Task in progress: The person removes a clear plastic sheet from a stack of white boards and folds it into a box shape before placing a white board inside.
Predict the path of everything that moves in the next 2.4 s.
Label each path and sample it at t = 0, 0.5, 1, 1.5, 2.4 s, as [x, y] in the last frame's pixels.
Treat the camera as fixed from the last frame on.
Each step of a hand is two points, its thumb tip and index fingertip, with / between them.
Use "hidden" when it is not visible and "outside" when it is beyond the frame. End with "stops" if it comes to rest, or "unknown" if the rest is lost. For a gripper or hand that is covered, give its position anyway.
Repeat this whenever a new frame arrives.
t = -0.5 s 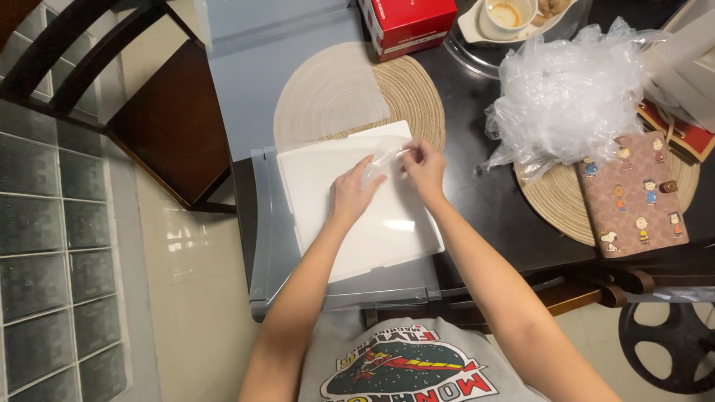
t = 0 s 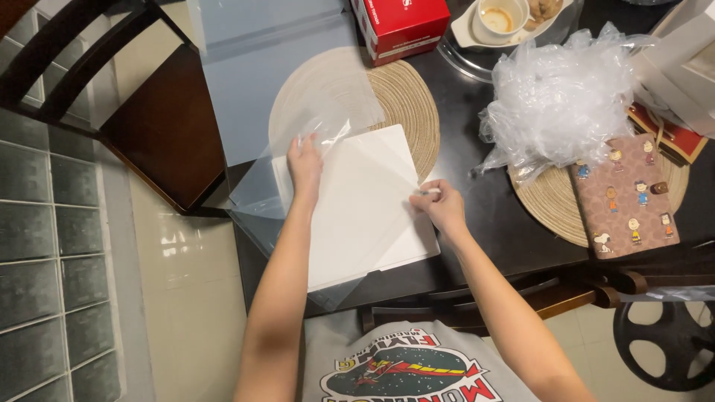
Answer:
clear plastic sheet: [330, 199] [337, 197] [340, 226] [335, 208] [349, 191]
left hand: [313, 137]/[317, 136] [358, 147]/[365, 140] [377, 169]/[376, 158] [338, 148]/[337, 138] [357, 145]/[365, 129]
right hand: [413, 199]/[423, 187] [391, 180]/[396, 156] [392, 161]/[392, 147] [411, 166]/[414, 156] [408, 153]/[422, 110]

